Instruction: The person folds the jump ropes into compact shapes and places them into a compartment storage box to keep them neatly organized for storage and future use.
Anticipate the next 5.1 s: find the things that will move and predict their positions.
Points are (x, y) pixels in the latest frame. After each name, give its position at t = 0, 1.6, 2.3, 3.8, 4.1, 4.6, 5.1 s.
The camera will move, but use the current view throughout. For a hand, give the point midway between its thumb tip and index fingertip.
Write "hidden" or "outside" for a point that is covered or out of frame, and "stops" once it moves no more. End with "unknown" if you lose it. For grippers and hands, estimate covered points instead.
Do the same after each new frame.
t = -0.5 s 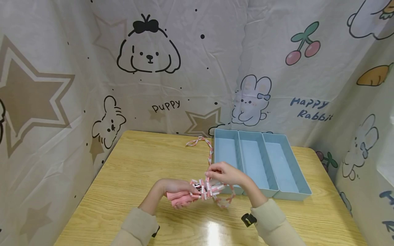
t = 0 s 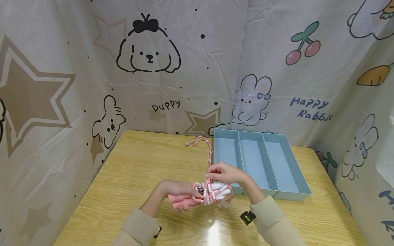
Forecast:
pink and white beaded jump rope: (201, 193) (198, 177) (189, 165) (188, 163) (189, 164) (192, 170) (191, 179)
left hand: (198, 199) (197, 184) (191, 172) (189, 169) (189, 171) (191, 177) (190, 185)

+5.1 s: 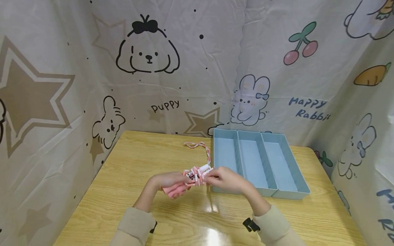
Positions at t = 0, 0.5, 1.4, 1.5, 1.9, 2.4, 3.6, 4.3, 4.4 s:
pink and white beaded jump rope: (191, 178) (193, 186) (197, 194) (198, 195) (197, 194) (197, 194) (193, 174) (188, 163) (188, 163)
left hand: (189, 185) (191, 191) (194, 198) (193, 199) (192, 198) (192, 199) (191, 180) (189, 169) (188, 169)
right hand: (205, 181) (203, 180) (197, 181) (197, 182) (196, 180) (197, 180) (200, 177) stops

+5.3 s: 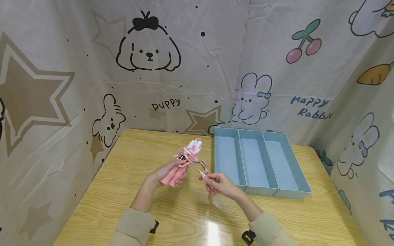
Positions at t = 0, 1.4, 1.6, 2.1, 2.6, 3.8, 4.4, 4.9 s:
pink and white beaded jump rope: (184, 160) (188, 167) (188, 169) (190, 177) (193, 185) (199, 194) (199, 193) (199, 185)
left hand: (186, 165) (189, 172) (189, 174) (189, 182) (189, 190) (193, 200) (194, 198) (194, 192)
right hand: (202, 178) (210, 178) (209, 176) (208, 174) (206, 174) (210, 182) (208, 177) (207, 170)

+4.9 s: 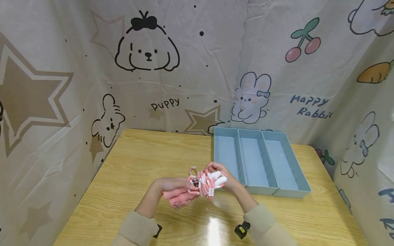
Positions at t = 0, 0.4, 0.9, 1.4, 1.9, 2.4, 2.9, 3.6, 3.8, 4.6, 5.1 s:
pink and white beaded jump rope: (198, 184) (197, 180) (192, 171) (190, 168) (186, 164) (186, 164) (186, 168) (191, 180) (193, 185) (195, 187) (193, 184)
left hand: (193, 191) (193, 186) (190, 177) (189, 175) (185, 170) (186, 171) (186, 173) (189, 186) (190, 190) (189, 199) (187, 196)

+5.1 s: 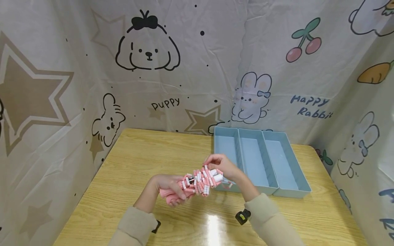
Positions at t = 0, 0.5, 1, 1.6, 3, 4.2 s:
pink and white beaded jump rope: (194, 183) (193, 177) (189, 167) (188, 165) (189, 166) (192, 179)
left hand: (188, 195) (188, 189) (187, 179) (188, 176) (189, 177) (189, 189)
right hand: (204, 166) (204, 164) (206, 169) (204, 171) (206, 166) (209, 173)

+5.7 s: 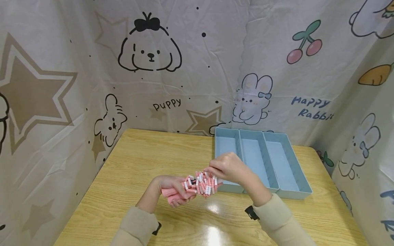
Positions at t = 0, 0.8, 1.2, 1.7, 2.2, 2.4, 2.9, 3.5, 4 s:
pink and white beaded jump rope: (195, 185) (199, 191) (200, 192) (197, 186) (195, 184) (194, 184) (194, 184) (197, 185) (193, 183)
right hand: (210, 170) (211, 171) (210, 167) (210, 165) (211, 165) (212, 166) (215, 165) (214, 162) (213, 168)

